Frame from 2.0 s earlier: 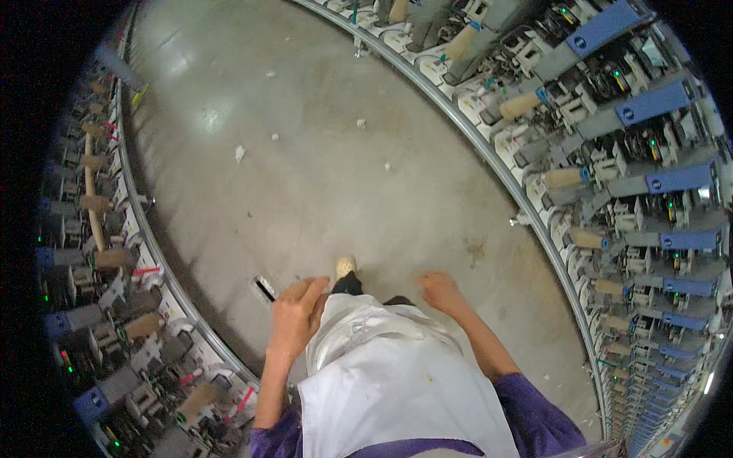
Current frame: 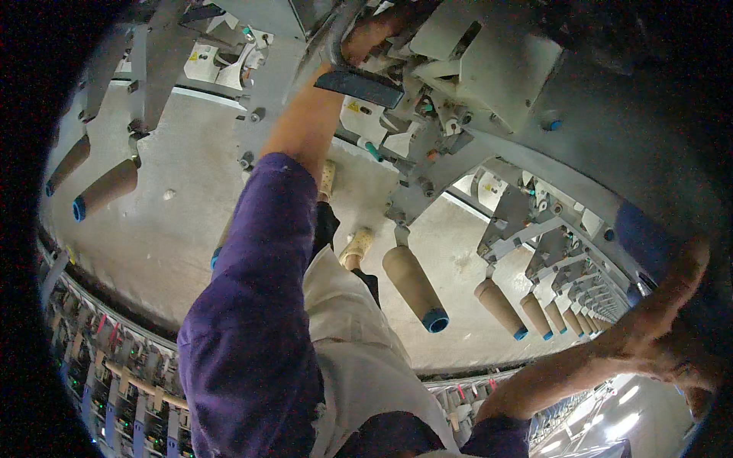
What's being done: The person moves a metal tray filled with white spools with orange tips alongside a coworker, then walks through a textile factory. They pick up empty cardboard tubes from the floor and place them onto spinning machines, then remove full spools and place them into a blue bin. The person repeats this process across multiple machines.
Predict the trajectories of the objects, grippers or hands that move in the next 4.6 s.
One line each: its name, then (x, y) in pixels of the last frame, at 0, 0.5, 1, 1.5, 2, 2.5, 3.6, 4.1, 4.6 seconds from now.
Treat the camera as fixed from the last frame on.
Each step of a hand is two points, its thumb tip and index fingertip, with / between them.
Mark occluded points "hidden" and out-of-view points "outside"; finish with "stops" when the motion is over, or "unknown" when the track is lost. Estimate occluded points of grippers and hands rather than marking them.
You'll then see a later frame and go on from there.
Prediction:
left hand: (389, 18)/(388, 7) (382, 25)/(383, 18) (324, 171)/(327, 171) (291, 287)/(288, 277) (153, 268)/(159, 266) (167, 283)/(170, 281) (96, 272)/(99, 273) (52, 266)/(54, 264) unknown

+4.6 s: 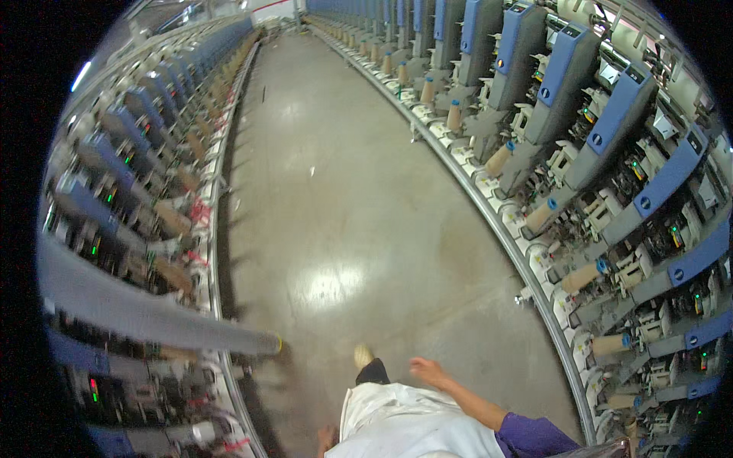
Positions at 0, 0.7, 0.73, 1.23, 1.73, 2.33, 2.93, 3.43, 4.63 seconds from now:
left hand: (332, 418)/(334, 421) (357, 156)/(357, 154) (365, 155)/(366, 154) (424, 79)/(427, 78) (506, 9)/(508, 6) outside (508, 17)/(509, 17) (448, 75)/(447, 76) (354, 84)/(354, 86)
right hand: (416, 373)/(413, 363) (461, 229)/(462, 229) (459, 210)/(460, 210) (481, 50)/(482, 44) outside outside (551, 0)/outside (511, 21)/(513, 12) (437, 53)/(441, 52)

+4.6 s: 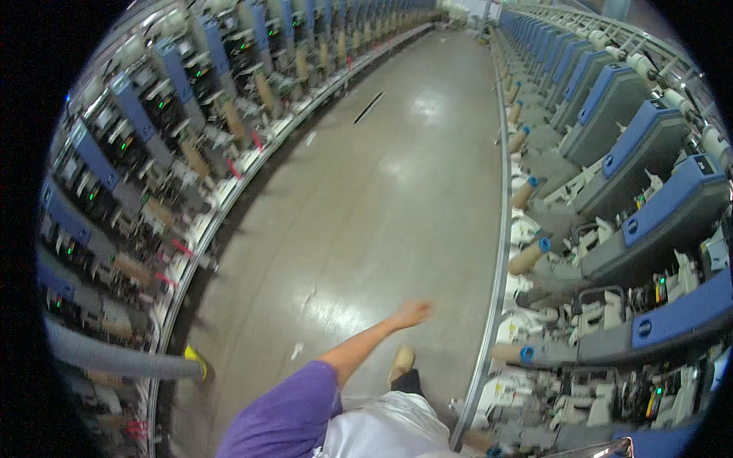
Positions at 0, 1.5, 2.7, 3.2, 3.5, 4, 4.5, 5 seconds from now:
cardboard cone with blue tip: hidden hidden (497, 49) (503, 58) (505, 42) (503, 41) (527, 59) (511, 44)
cardboard cone with blue tip: hidden hidden hidden hidden (509, 38) (515, 34) (497, 60) (509, 46)
left hand: (421, 314)/(420, 312) (352, 153)/(351, 157) (442, 52)/(442, 54) (476, 58)/(476, 60) (498, 48)/(499, 52) (501, 40)/(503, 47) (523, 61)/(530, 63) (505, 44)/(512, 50)
right hand: (579, 444)/(589, 442) (441, 94)/(440, 95) (475, 54)/(476, 56) (499, 60)/(505, 61) (498, 44)/(502, 42) (512, 39)/(518, 48) (498, 69)/(495, 72) (511, 57)/(510, 59)

